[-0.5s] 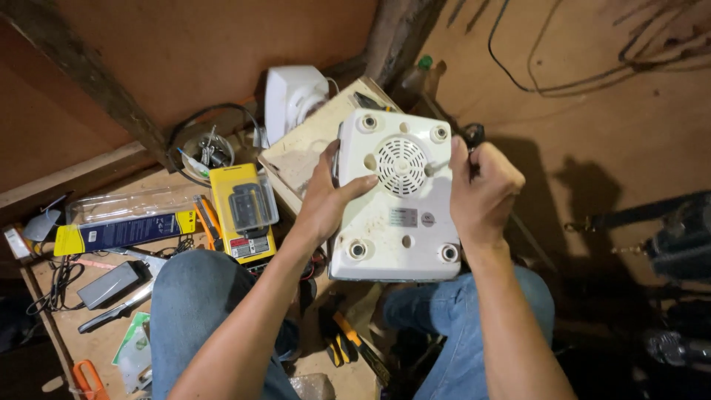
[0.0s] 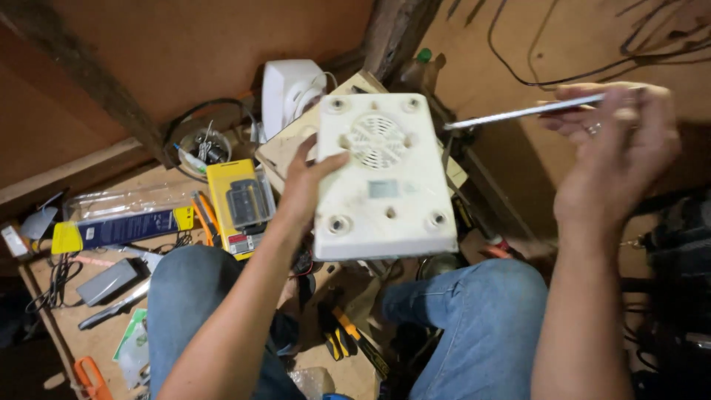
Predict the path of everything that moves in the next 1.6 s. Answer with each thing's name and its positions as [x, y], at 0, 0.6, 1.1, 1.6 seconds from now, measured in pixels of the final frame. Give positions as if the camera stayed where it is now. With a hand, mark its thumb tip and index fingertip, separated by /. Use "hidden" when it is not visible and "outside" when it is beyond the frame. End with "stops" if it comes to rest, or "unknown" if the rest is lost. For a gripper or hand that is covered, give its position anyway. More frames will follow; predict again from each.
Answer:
white plastic appliance base: [383, 178] [354, 158] [364, 172] [379, 175]
red and black screwdriver: [567, 106] [457, 204] [465, 178] [475, 145]
left hand: [350, 157]/[316, 136] [326, 141]/[310, 138] [328, 150]/[296, 128] [353, 149]/[310, 120]
right hand: [614, 91]/[592, 102] [452, 183]/[453, 184] [415, 189]/[421, 185] [473, 146]/[470, 142]

